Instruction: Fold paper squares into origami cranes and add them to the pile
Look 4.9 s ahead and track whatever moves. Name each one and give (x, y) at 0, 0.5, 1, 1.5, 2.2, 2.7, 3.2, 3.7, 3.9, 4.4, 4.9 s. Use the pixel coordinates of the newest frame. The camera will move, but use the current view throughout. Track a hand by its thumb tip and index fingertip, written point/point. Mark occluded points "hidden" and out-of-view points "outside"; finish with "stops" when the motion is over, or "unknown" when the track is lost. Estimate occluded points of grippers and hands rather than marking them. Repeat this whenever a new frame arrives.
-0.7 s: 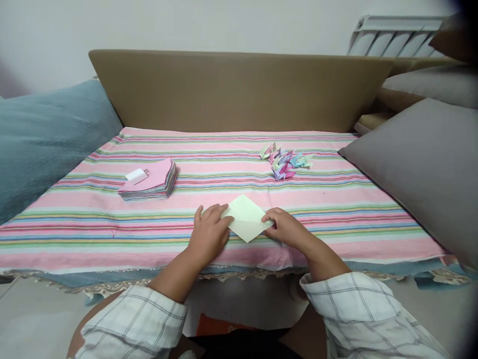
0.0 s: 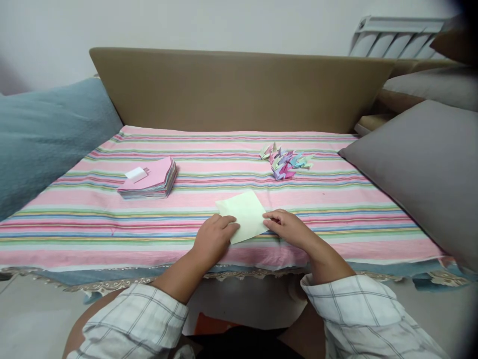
light green paper square: (245, 214) (243, 215) (243, 219) (240, 222) (239, 217) (236, 210) stops
left hand: (227, 230)/(238, 227) (227, 233)/(232, 232) (218, 228)/(226, 226) (214, 226)/(225, 215) (215, 223)/(216, 223) (215, 223)/(208, 226) (214, 219)/(209, 221) (241, 244)/(242, 221) stops
right hand: (264, 221)/(261, 217) (267, 221)/(261, 223) (272, 223)/(260, 210) (267, 227)/(254, 216) (264, 225)/(255, 217) (261, 218)/(259, 220) (259, 215)/(265, 220) (259, 215)/(265, 219) (260, 214)/(262, 212) (245, 234)/(237, 222) (264, 224)/(261, 222)

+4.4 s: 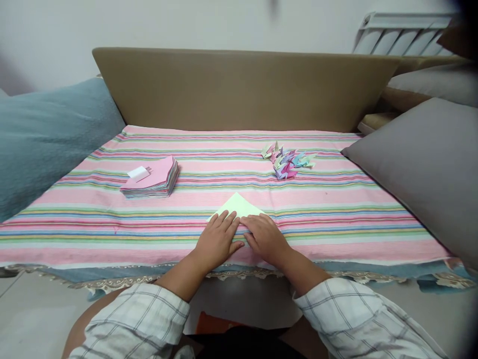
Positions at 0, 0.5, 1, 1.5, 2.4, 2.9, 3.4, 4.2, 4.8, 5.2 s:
light green paper square: (238, 206) (238, 207) (241, 209) (237, 210) (237, 209) (235, 210) (235, 210) (240, 210) (241, 222) (241, 222)
left hand: (242, 243)/(241, 220) (242, 243)/(242, 220) (241, 243)/(243, 220) (223, 240)/(220, 224) (229, 237)/(219, 246) unknown
right hand: (246, 233)/(239, 221) (266, 224)/(263, 221) (265, 223)/(263, 223) (266, 223)/(264, 223) (265, 221)/(263, 222) (264, 222)/(262, 222) (264, 221)/(262, 221) (264, 221)/(262, 209) (269, 220)/(259, 220) (266, 229)/(256, 224)

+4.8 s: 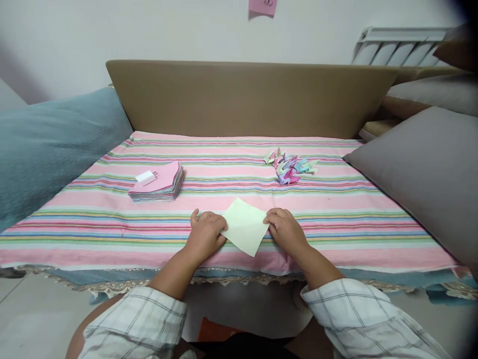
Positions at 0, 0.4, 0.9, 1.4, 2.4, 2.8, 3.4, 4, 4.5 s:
light green paper square: (245, 225) (245, 226) (247, 224) (246, 218) (243, 214) (243, 214) (242, 214) (246, 217) (245, 221)
left hand: (222, 234)/(226, 231) (224, 234)/(230, 234) (231, 245)/(237, 233) (225, 230)/(229, 224) (234, 228)/(244, 223) (235, 231)/(245, 226) (217, 229)/(224, 231) (232, 229)/(233, 210) (227, 229)/(230, 218)
right hand: (273, 224)/(263, 224) (270, 233)/(260, 228) (271, 230)/(261, 228) (270, 230)/(261, 224) (260, 222)/(268, 227) (260, 222)/(268, 227) (261, 224)/(266, 225) (271, 227)/(262, 226) (267, 230)/(261, 230)

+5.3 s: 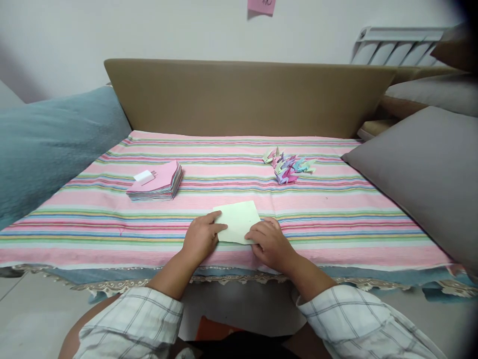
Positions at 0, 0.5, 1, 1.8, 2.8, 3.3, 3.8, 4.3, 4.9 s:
left hand: (213, 230)/(227, 227) (212, 231)/(225, 228) (222, 222)/(214, 226) (238, 237)/(236, 227) (216, 227)/(222, 226) (219, 232)/(228, 227) (219, 233)/(223, 232) (219, 227)/(213, 232) (220, 223)/(221, 219)
right hand: (256, 242)/(247, 240) (260, 230)/(252, 223) (255, 220)/(259, 224) (253, 220)/(258, 224) (269, 222)/(260, 225) (268, 227)/(260, 229) (260, 236)/(254, 232) (263, 222)/(262, 225) (260, 221)/(266, 225)

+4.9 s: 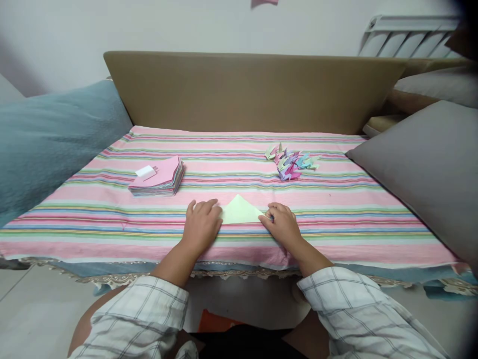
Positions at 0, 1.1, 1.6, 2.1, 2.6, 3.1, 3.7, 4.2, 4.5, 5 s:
light green paper square: (240, 210) (240, 211) (239, 212) (240, 210) (243, 222) (244, 210) (244, 218) (240, 209) stops
left hand: (222, 219)/(223, 215) (238, 245)/(237, 222) (215, 235)/(212, 231) (222, 227)/(222, 207) (223, 230)/(229, 232) (237, 240)/(241, 225) (223, 226)/(225, 228) (219, 220)/(220, 214) (217, 214)/(220, 201) (226, 222)/(232, 213)
right hand: (261, 217)/(268, 222) (261, 217)/(268, 221) (261, 218)/(267, 222) (266, 221)/(264, 218) (270, 222)/(260, 221) (269, 220)/(263, 217) (263, 228)/(257, 221) (263, 219)/(261, 220) (264, 214)/(264, 219) (263, 217)/(265, 220)

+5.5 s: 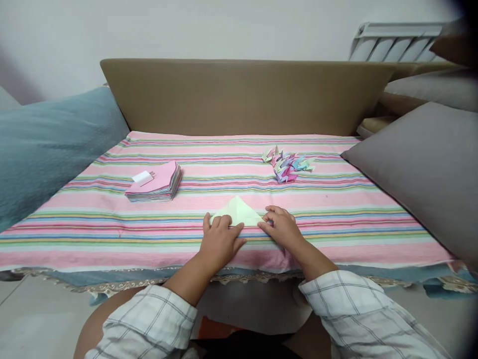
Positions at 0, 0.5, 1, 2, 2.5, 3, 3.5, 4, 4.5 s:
light green paper square: (238, 211) (236, 213) (235, 214) (237, 222) (235, 222) (239, 221) (239, 220) (244, 226) (242, 232)
left hand: (244, 240)/(244, 225) (216, 236)/(215, 231) (214, 230)/(213, 223) (222, 215)/(216, 219) (228, 221)/(221, 215) (230, 228)/(227, 217) (232, 231)/(230, 223) (235, 246)/(240, 236) (238, 238)/(232, 225)
right hand: (260, 223)/(264, 224) (261, 224)/(264, 225) (262, 227)/(260, 225) (254, 224)/(250, 218) (241, 232)/(238, 222) (242, 230)/(239, 219) (243, 230)/(240, 220) (249, 229)/(244, 226) (242, 235)/(241, 231)

